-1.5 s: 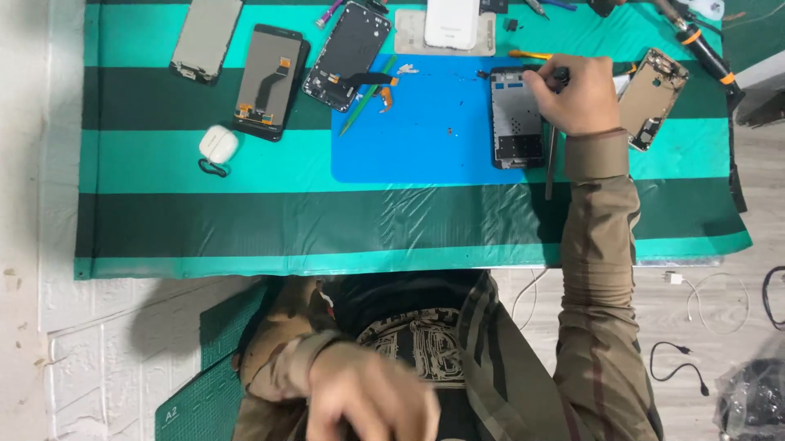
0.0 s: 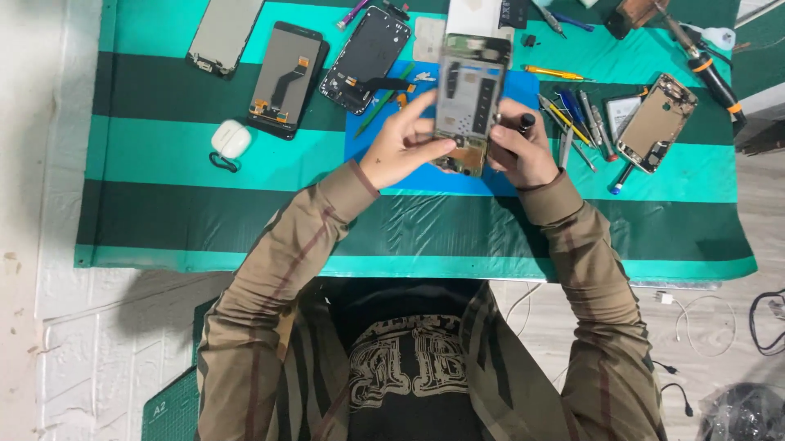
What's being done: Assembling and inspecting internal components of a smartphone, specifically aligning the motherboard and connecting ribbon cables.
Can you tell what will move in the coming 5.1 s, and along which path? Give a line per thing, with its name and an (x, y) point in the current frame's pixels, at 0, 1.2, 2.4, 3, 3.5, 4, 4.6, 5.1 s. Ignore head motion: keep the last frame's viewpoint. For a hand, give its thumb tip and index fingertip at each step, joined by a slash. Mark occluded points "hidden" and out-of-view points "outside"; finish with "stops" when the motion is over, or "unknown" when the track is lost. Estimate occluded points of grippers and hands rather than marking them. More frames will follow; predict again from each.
opened smartphone chassis with circuit boards: (469, 104) (466, 79) (442, 98) (401, 90) (370, 85) (441, 119) (464, 144) (465, 152)
black precision screwdriver: (522, 124) (502, 116) (492, 101) stops
tiny black phone component: (498, 86) (498, 86) (498, 86) (498, 86) (498, 86) (502, 83) (498, 115) (492, 120)
left hand: (452, 143)/(448, 85) (430, 121)/(418, 75) (424, 117)/(427, 85) unknown
right hand: (492, 128)/(475, 113) (496, 114)/(491, 101) (441, 165)/(455, 127) (517, 92)/(525, 79) (507, 85)/(514, 77) (503, 83)/(510, 81) (499, 124)/(507, 115) (498, 124)/(501, 120)

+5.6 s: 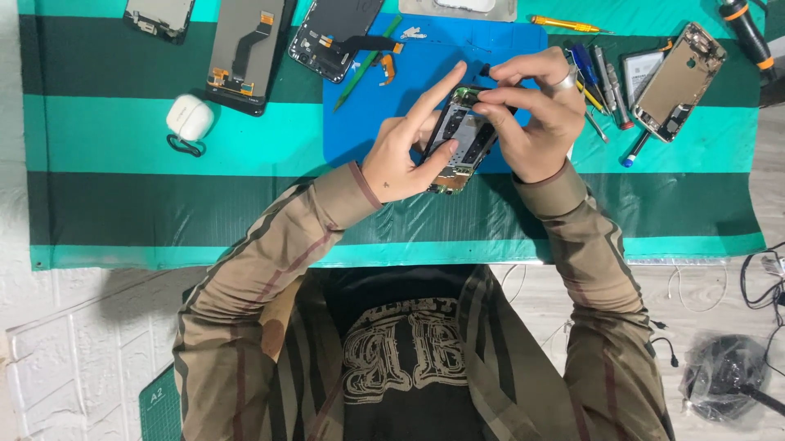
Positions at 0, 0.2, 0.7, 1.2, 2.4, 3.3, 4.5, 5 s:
opened smartphone chassis with circuit boards: (462, 137) (461, 137) (461, 141) (461, 141) (451, 158) (451, 157) (452, 139) (450, 137)
tiny black phone component: (475, 100) hidden hidden hidden (461, 130) hidden (542, 57) (531, 65)
left hand: (457, 137)/(454, 73) (458, 137)/(455, 75) (457, 141)/(457, 84) (457, 143)/(457, 86) (444, 140)/(454, 116) (444, 139)/(452, 109) (432, 114)/(429, 75) (427, 111)/(423, 73)
right hand: (480, 100)/(482, 96) (480, 105)/(476, 96) (478, 111)/(478, 100) (477, 109)/(479, 97) (464, 134)/(473, 128) (459, 137)/(467, 131) (538, 67)/(548, 55) (530, 75)/(534, 62)

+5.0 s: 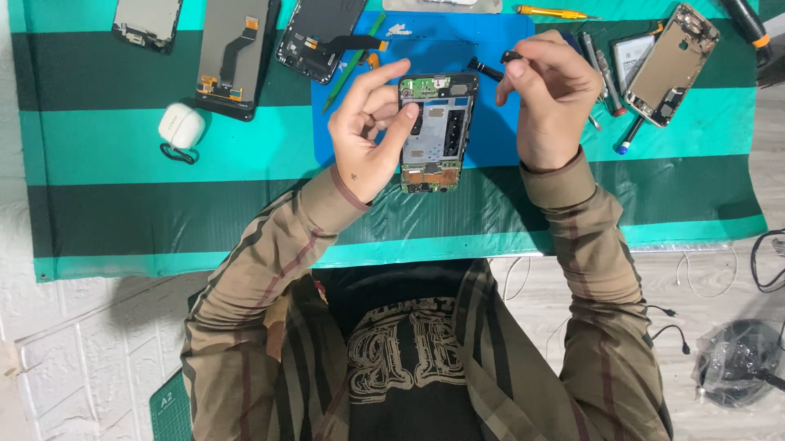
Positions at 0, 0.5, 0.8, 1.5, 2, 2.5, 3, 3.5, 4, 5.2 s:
opened smartphone chassis with circuit boards: (435, 132) (438, 128) (438, 125) (441, 116) (447, 118) (451, 123) (447, 128) (454, 119) (459, 118) (472, 107)
tiny black phone component: (510, 56) (511, 58) (503, 62) (486, 78) (449, 99) hidden hidden hidden hidden (402, 80)
left hand: (411, 107)/(405, 69) (409, 107)/(405, 74) (407, 106)/(396, 82) (401, 116)/(408, 59) (419, 130)/(429, 80) (434, 130)/(438, 88) (424, 113)/(426, 100) (411, 107)/(416, 85) (413, 105)/(419, 77) (400, 94)/(400, 76)
right hand: (514, 66)/(517, 53) (511, 67)/(518, 64) (503, 72)/(515, 73) (471, 89)/(489, 68) (443, 106)/(456, 87) (429, 114)/(436, 94) (420, 126)/(434, 93) (437, 108)/(467, 76) (454, 104)/(479, 74) (471, 89)/(498, 66)

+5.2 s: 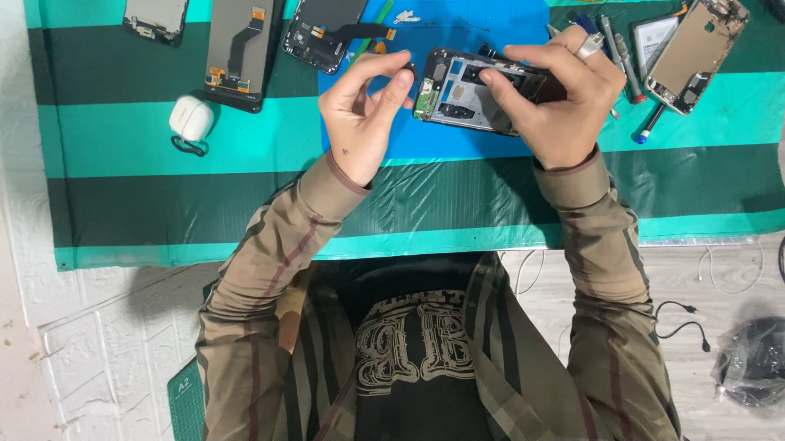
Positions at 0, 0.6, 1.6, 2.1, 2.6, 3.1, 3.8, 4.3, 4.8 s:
opened smartphone chassis with circuit boards: (483, 94) (490, 90) (499, 78) (500, 79) (500, 80) stops
tiny black phone component: (410, 67) (423, 76) (426, 81) (425, 79) (426, 82) (428, 88) hidden hidden hidden
left hand: (408, 82)/(408, 64) (416, 85)/(420, 72) (418, 88)/(418, 84) (415, 84)/(416, 81) (418, 85)/(419, 83) (419, 85)/(426, 81) (426, 86)/(435, 86) (437, 96)/(436, 86) (431, 90)/(422, 73)
right hand: (482, 76)/(510, 51) (488, 72)/(514, 51) (508, 53)/(532, 44) (510, 55)/(531, 44) (509, 56)/(529, 46) (493, 66)/(519, 52) (495, 64)/(520, 54) stops

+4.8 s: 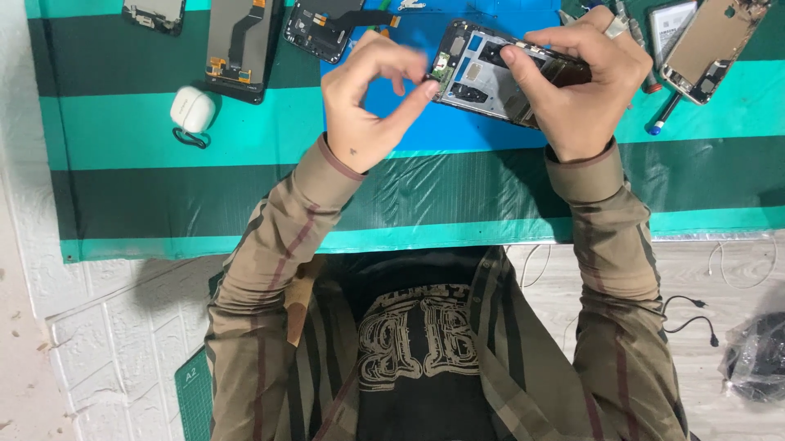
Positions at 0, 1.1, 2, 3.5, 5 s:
opened smartphone chassis with circuit boards: (504, 76) (428, 61) (436, 110) (442, 108) (447, 114)
left hand: (434, 80)/(424, 62) (398, 58)/(398, 46) (446, 99)/(447, 91) (453, 104)/(440, 62) (439, 96)/(430, 58)
right hand: (506, 52)/(531, 41) (458, 84)/(467, 73) (462, 93)/(463, 89) (466, 77)/(471, 73) (473, 78)/(481, 56)

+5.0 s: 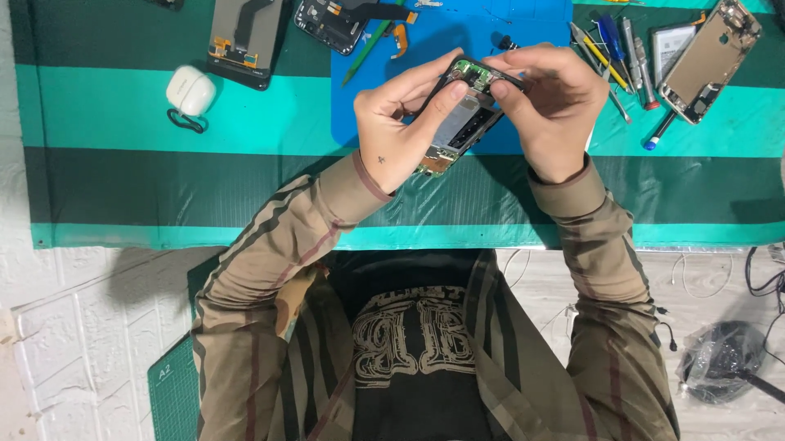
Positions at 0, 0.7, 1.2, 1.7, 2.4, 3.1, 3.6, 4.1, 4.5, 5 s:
left hand: (461, 96)/(454, 57) (459, 115)/(458, 92) (462, 117)/(457, 91) (460, 111)/(456, 79) (465, 110)/(458, 76) (465, 108)/(459, 70) (464, 106)/(461, 71) stops
right hand: (494, 81)/(505, 60) (500, 114)/(506, 124) (499, 114)/(504, 122) (494, 105)/(496, 102) (488, 108)/(485, 98) (488, 103)/(487, 92) (474, 106)/(487, 91) (476, 104)/(493, 94) (484, 103)/(496, 92) (474, 108)/(491, 90)

